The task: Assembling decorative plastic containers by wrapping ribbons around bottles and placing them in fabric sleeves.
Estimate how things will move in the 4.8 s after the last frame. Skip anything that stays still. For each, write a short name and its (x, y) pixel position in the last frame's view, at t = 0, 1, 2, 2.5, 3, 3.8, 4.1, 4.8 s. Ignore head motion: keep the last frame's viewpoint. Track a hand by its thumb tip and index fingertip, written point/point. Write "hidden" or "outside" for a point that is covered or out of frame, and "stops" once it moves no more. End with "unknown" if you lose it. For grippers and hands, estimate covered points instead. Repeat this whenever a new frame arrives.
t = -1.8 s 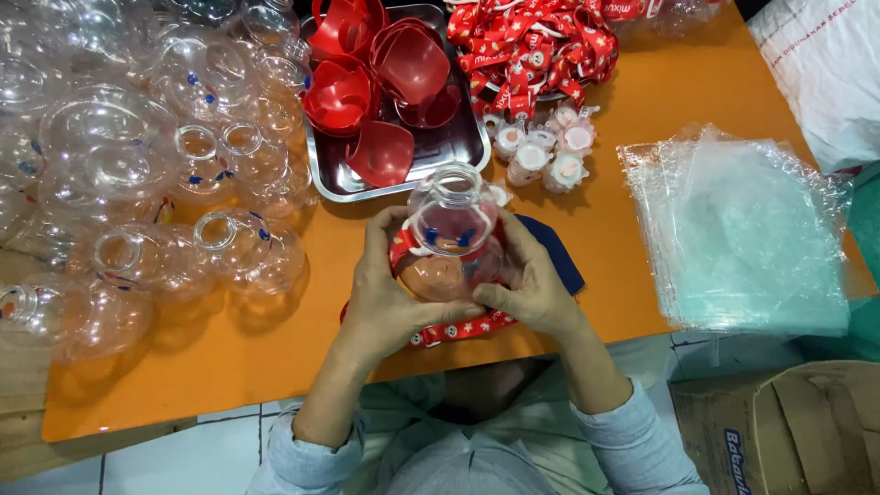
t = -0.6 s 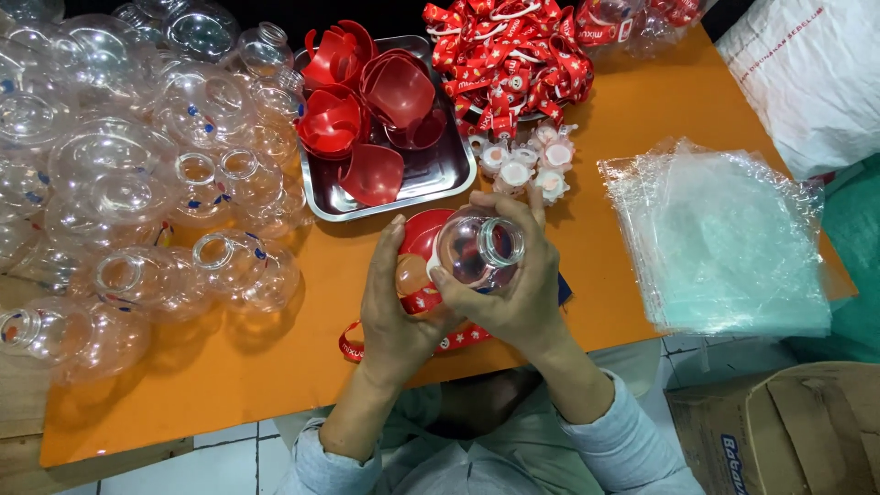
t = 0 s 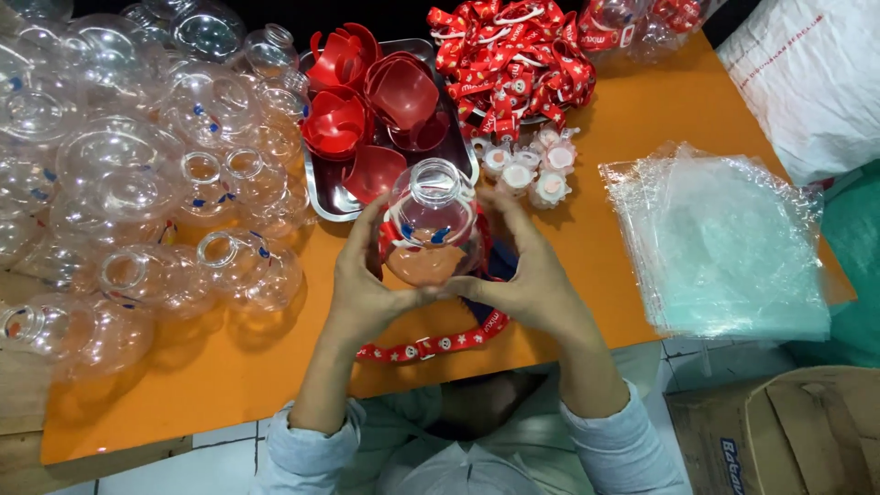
clear plastic character bottle: (432, 228) (439, 268) (447, 252) (442, 249) (446, 254) (445, 258) (452, 256) (457, 252)
left hand: (447, 294)/(389, 194) (463, 332)/(447, 226) (436, 308)/(435, 226) (454, 292)/(435, 220) (461, 313)/(454, 236) (449, 294)/(443, 226) (458, 296)/(453, 226) (456, 294)/(464, 245)
right hand: (445, 291)/(476, 191) (415, 305)/(431, 231) (433, 259)/(439, 216) (408, 259)/(441, 212) (419, 282)/(429, 226) (453, 297)/(475, 227) (410, 278)/(445, 215) (435, 285)/(434, 230)

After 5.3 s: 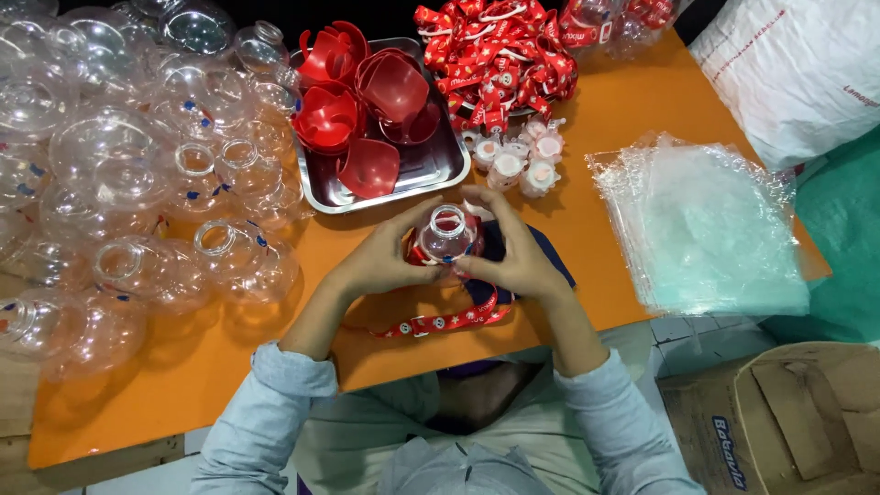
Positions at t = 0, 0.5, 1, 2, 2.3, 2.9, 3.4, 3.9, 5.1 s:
clear plastic character bottle: (445, 239) (447, 243) (446, 244) (452, 237) (459, 232) (466, 242) (440, 232) (431, 231) (426, 233)
left hand: (448, 283)/(446, 206) (453, 274)/(457, 202) (458, 275)/(451, 204) (443, 272)/(448, 213) (454, 271)/(462, 211) (468, 282)/(472, 240) (452, 292)/(449, 193) (442, 283)/(432, 204) (420, 285)/(406, 212)
right hand: (454, 266)/(464, 188) (441, 284)/(454, 218) (441, 281)/(456, 224) (424, 253)/(442, 206) (427, 245)/(447, 203) (436, 268)/(442, 215) (408, 240)/(425, 186) (440, 263)/(447, 202) (427, 271)/(443, 215)

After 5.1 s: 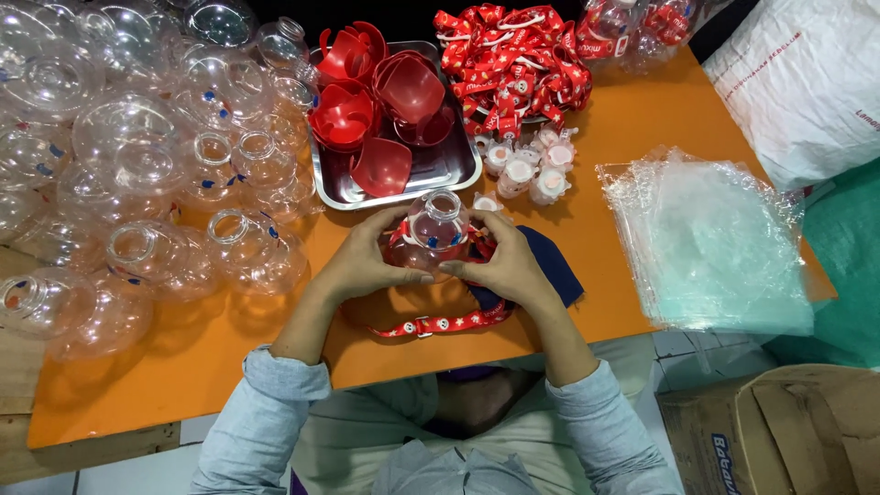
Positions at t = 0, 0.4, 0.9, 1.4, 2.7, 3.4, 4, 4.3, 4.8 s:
red printed lanyard ribbon: (429, 326) (428, 324) (431, 327) (433, 326) (431, 327) (454, 309) (453, 283) (455, 270) (454, 281)
left hand: (430, 285)/(419, 211) (431, 284)/(411, 212) (435, 273)/(411, 204) (449, 300)/(444, 224) (433, 288)/(419, 202) (363, 264)/(370, 262) (330, 272)/(335, 252) (325, 271)/(326, 252) (358, 293)/(336, 263)
right hand: (437, 271)/(456, 217) (438, 271)/(448, 211) (444, 258)/(452, 201) (417, 255)/(426, 195) (451, 279)/(449, 210) (543, 227)/(532, 199) (573, 219)/(574, 202) (570, 220)/(570, 200) (563, 224)/(568, 199)

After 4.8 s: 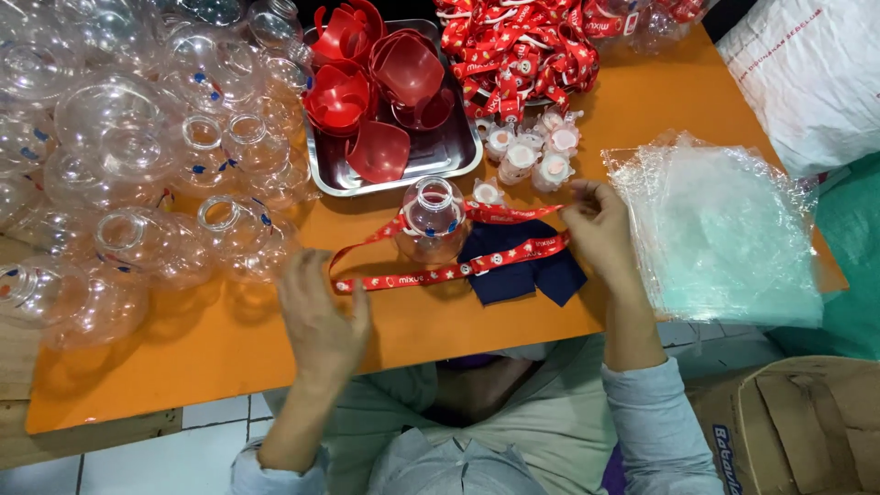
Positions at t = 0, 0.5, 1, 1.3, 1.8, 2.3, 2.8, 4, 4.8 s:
red printed lanyard ribbon: (454, 271) (459, 272) (451, 262) (450, 259) (449, 259) (448, 261) (471, 244) stops
white crown-shaped cap: hidden hidden hidden hidden hidden hidden hidden (493, 182) (434, 190)
left hand: (354, 283)/(331, 253) (419, 288)/(415, 294) (382, 275)/(378, 270) (364, 282)/(362, 279) (349, 264)/(348, 265) (362, 263)/(360, 229) (432, 256)/(400, 186) (452, 242)/(430, 173) (451, 245)/(427, 172)
right hand: (566, 212)/(572, 187) (504, 264)/(500, 257) (511, 241)/(505, 234) (513, 236)/(509, 228) (510, 226)/(495, 194) (498, 227)/(488, 207) (547, 205)/(549, 185) (502, 181)/(496, 160) (434, 217)/(407, 158)

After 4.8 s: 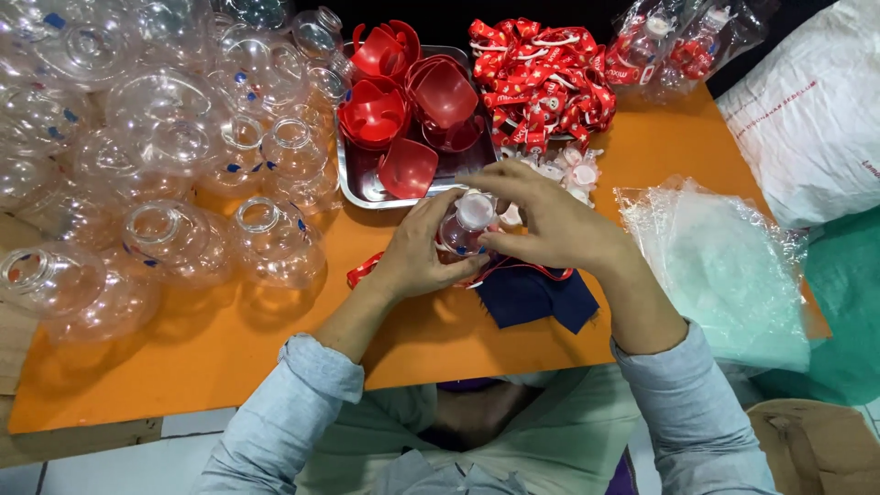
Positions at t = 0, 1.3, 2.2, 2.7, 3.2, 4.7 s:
red printed lanyard ribbon: (492, 269) (492, 269) (492, 269) (480, 278) (477, 290) (452, 299)
left hand: (485, 265)/(467, 192) (477, 264)/(464, 194) (488, 281)/(454, 176) (472, 311)/(472, 296) (474, 305)/(474, 298) (440, 303)/(437, 311)
right hand: (479, 237)/(458, 178) (459, 251)/(460, 173) (485, 236)/(512, 162) (505, 280)/(503, 269) (499, 290)/(499, 288) (470, 328)/(484, 280)

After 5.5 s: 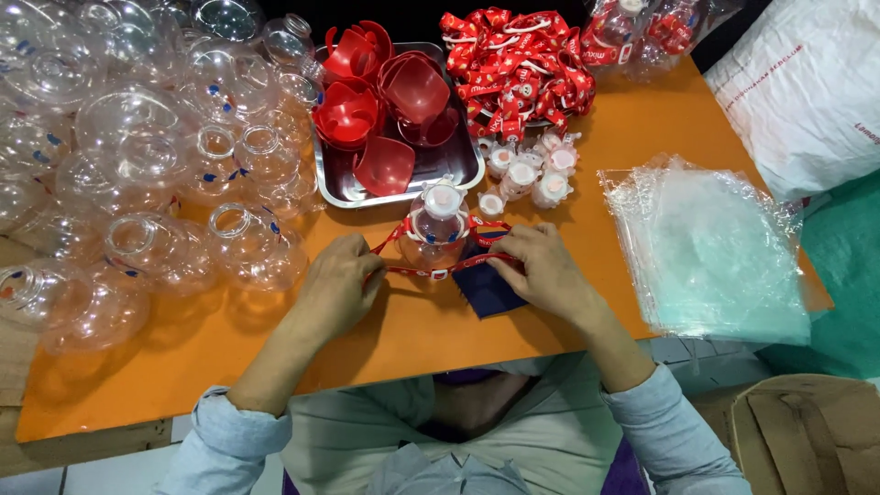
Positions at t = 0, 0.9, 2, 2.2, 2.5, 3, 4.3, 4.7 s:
red printed lanyard ribbon: (439, 272) (438, 254) (436, 248) (440, 250) (436, 249) (452, 278) (439, 245) (444, 245)
white crown-shaped cap: (441, 199) (441, 199) (441, 199) (441, 199) (441, 199) (443, 199) (440, 192) (429, 181)
left hand: (378, 271)/(377, 270) (372, 256)/(373, 257) (398, 212)/(409, 209) (401, 213)/(413, 205) (399, 258)/(418, 202) (437, 254)/(419, 202) (392, 211)/(406, 199) (397, 218)/(410, 215)
right hand: (490, 260)/(489, 257) (496, 234)/(496, 235) (479, 216)/(473, 212) (478, 214)/(474, 211) (481, 216)/(472, 203) (481, 277)/(484, 244) (474, 216)/(461, 207) (478, 208)/(464, 212)

